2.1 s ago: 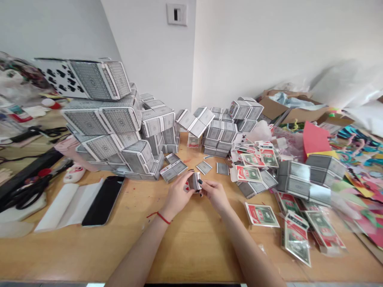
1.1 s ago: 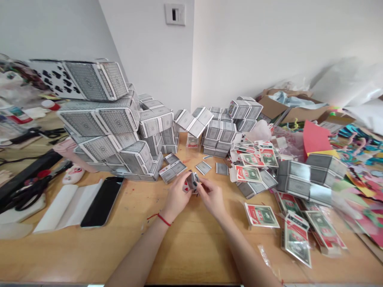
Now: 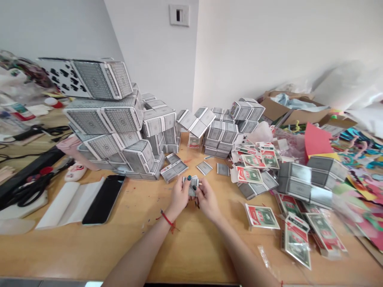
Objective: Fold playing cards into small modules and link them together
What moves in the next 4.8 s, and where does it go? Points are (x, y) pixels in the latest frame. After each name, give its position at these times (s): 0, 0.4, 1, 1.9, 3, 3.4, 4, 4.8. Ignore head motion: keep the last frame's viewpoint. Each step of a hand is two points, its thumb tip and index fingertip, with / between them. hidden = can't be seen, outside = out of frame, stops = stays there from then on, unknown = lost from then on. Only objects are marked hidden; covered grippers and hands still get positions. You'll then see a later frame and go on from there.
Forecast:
folded gray-backed card module: (193, 187) (199, 190) (202, 189) (213, 174) stops
seven of hearts playing card: hidden hidden hidden hidden hidden (191, 191) (186, 181) (194, 183)
red hearts playing card: hidden (186, 185) (186, 185) (186, 185) (190, 185) (194, 183) (205, 173) (183, 180)
left hand: (189, 180)/(189, 186) (195, 185)/(194, 195) (199, 187)/(196, 200) (191, 193)/(195, 181) (188, 187)/(189, 180) (186, 186)/(186, 181) (179, 181)/(180, 182) (191, 184)/(182, 173)
right hand: (196, 187)/(195, 187) (201, 187)/(199, 188) (206, 185)/(203, 186) (217, 177)/(224, 171) (203, 181)/(204, 185) (205, 180)/(206, 183) (215, 176)/(216, 177) (203, 181)/(201, 181)

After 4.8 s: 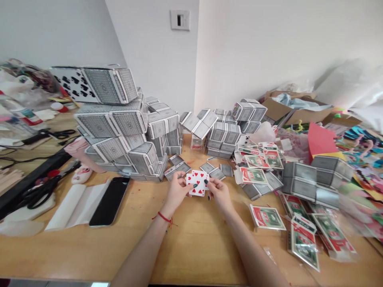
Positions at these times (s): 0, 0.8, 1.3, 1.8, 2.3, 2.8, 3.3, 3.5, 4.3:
seven of hearts playing card: (198, 183) (199, 184) (199, 183) (199, 184) (200, 183) (202, 184) (199, 187) (199, 187) (196, 191)
red hearts playing card: (190, 180) (190, 181) (190, 181) (190, 181) (191, 182) (194, 183) (192, 182) (191, 183) (203, 185)
left hand: (195, 185)/(186, 174) (192, 184)/(193, 182) (193, 184)/(193, 182) (192, 184)/(193, 182) (191, 182)/(193, 180) (193, 184)/(196, 181) (196, 186)/(196, 185) (196, 186)/(195, 186) (190, 182)/(188, 193)
right hand: (208, 182)/(205, 182) (208, 181)/(206, 183) (208, 181)/(206, 184) (206, 182)/(206, 191) (207, 182)/(208, 191) (208, 183)/(212, 193) (205, 184)/(209, 196) (204, 185)/(206, 195) (198, 189)/(204, 199)

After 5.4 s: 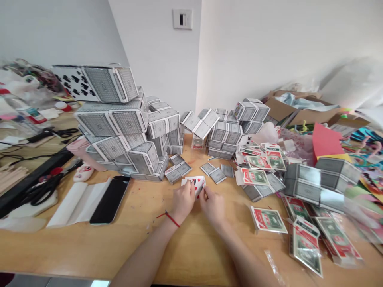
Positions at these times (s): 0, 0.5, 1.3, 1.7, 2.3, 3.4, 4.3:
red hearts playing card: (200, 189) (203, 190) (203, 188) (202, 186) (202, 184) (202, 188) (204, 181)
left hand: (193, 185)/(193, 190) (198, 189)/(197, 192) (192, 188)/(193, 194) (190, 188)/(191, 194) (190, 187)/(192, 191) (198, 186)/(199, 185) (195, 181)/(193, 173)
right hand: (203, 191)/(201, 196) (205, 186)/(202, 189) (204, 190)/(202, 195) (201, 190)/(198, 194) (201, 191)/(199, 189) (202, 190)/(205, 194) (205, 187)/(206, 180)

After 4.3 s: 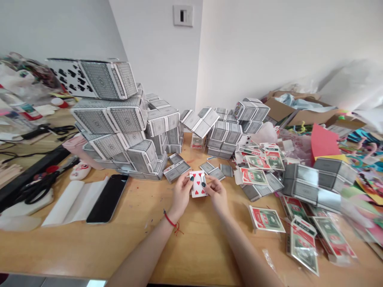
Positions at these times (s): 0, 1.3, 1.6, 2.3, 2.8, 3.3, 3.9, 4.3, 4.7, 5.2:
seven of hearts playing card: (198, 184) (198, 184) (199, 184) (199, 190) (199, 191) (199, 196) (194, 193) (194, 193) (194, 196) (196, 195)
red hearts playing card: (203, 180) (204, 180) (205, 181) (205, 189) (206, 189) (205, 193) (199, 194) hidden hidden hidden
left hand: (194, 180)/(192, 172) (192, 182)/(190, 173) (193, 182)/(191, 172) (194, 184)/(192, 178) (194, 184)/(196, 180) (192, 186)/(196, 187) (193, 185)/(198, 175) (197, 185)/(197, 186) (196, 186)/(196, 188) (196, 186)/(199, 187)
right hand: (204, 186)/(205, 179) (206, 185)/(203, 178) (206, 186)/(204, 177) (207, 184)/(206, 180) (206, 185)/(204, 181) (206, 187)/(204, 186) (202, 185)/(203, 190) (198, 189)/(201, 193) (198, 190)/(200, 193) (198, 189)/(198, 192)

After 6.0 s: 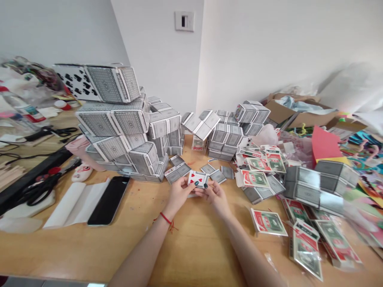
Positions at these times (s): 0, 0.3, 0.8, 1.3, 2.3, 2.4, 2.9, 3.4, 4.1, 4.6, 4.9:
seven of hearts playing card: (197, 180) (198, 188) (197, 187) (194, 191) (193, 198) (193, 198) (196, 192) (195, 193) (197, 194) (197, 191) (202, 190)
left hand: (196, 184)/(195, 181) (195, 189)/(194, 191) (191, 182)/(192, 183) (188, 186)/(190, 187) (188, 188)/(190, 190) (188, 189)/(191, 190) (197, 187)/(197, 184) (196, 188)/(196, 190) (196, 186)/(198, 187) (194, 184)/(197, 183) (199, 189)/(200, 187)
right hand: (207, 186)/(206, 186) (204, 188)/(204, 184) (204, 188)/(202, 180) (201, 190)/(201, 188) (202, 187)/(195, 189) (201, 190)/(194, 196) (202, 192)/(196, 189) (200, 192)/(196, 189) (200, 192)/(194, 189) (203, 191)/(196, 186) (207, 189)/(203, 187)

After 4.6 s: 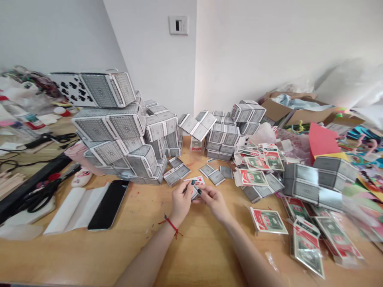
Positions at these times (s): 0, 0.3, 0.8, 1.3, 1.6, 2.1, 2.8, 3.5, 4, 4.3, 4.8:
seven of hearts playing card: (195, 192) (200, 191) (201, 192) (200, 188) (199, 188) (199, 193) (206, 185) (202, 188) stops
red hearts playing card: hidden hidden hidden hidden hidden hidden (193, 184) (196, 191) (196, 193) (196, 193) (197, 190)
left hand: (193, 185)/(195, 184) (198, 190)/(199, 188) (195, 191)/(199, 186) (195, 189)/(194, 177) (192, 186)/(194, 178) (195, 188)/(200, 180) (189, 184)/(187, 178) (200, 197)/(199, 196) (197, 197)/(200, 195) (197, 198)/(199, 198) (198, 197)/(199, 199)
right hand: (201, 192)/(194, 188) (205, 190)/(201, 188) (212, 191)/(204, 185) (205, 190)/(200, 186) (205, 189)/(200, 190) (204, 189)/(199, 188) (213, 182)/(208, 180) (206, 186)/(203, 181) stops

